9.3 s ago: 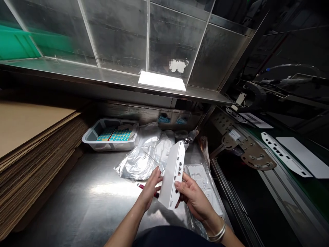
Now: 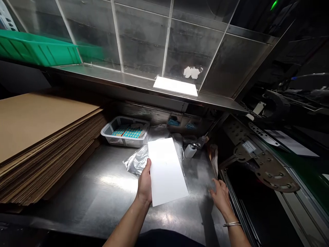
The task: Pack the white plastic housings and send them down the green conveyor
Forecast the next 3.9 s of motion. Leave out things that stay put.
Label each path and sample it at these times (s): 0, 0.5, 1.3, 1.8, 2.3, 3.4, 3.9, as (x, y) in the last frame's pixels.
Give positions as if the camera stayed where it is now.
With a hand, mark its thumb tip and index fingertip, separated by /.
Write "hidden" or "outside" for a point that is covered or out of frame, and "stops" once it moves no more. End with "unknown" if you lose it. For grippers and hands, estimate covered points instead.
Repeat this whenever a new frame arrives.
white plastic housing: (167, 171) (166, 170) (174, 190) (174, 190) (172, 187) (167, 190) (169, 186)
left hand: (152, 160)/(165, 160) (154, 160)/(162, 160) (177, 196)/(182, 190) (177, 197)/(178, 196) (174, 191)/(180, 190) (155, 178)/(161, 185) (151, 179)/(156, 180)
right hand: (211, 187)/(212, 180) (193, 174)/(186, 174) (185, 190)/(182, 179) (182, 197)/(179, 188) (181, 227)/(184, 194) (179, 183)/(182, 189) (170, 197)/(164, 194)

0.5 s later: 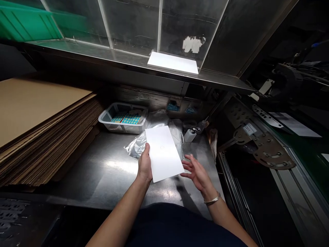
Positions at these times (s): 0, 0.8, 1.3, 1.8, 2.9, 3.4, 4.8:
white plastic housing: (164, 153) (172, 170) (171, 171) (170, 167) (165, 171) (166, 167) (99, 193)
left hand: (151, 144)/(160, 143) (174, 175)/(179, 170) (173, 175)/(175, 175) (171, 171)/(177, 169) (154, 160)/(160, 166) (150, 161)/(155, 162) (94, 205)/(108, 194)
right hand: (191, 156)/(184, 156) (183, 170)/(180, 160) (179, 176)/(176, 169) (177, 200)/(179, 172) (177, 164)/(180, 169) (168, 176)/(162, 174) (142, 156)/(141, 156)

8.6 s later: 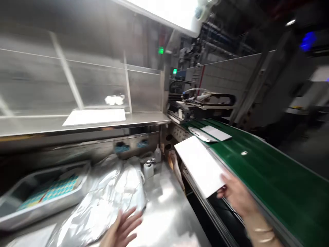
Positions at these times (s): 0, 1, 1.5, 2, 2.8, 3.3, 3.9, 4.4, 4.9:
white plastic housing: (202, 165) (97, 236) (96, 242) (118, 227) outside (115, 235) (99, 241) outside outside
right hand: (223, 179)/(219, 168) outside/(123, 225) (121, 240)/(121, 222) (128, 223)/(116, 232) (119, 237)/(114, 239) (126, 215)/(122, 217) (106, 234)/(105, 237) outside (129, 187)/(126, 186)

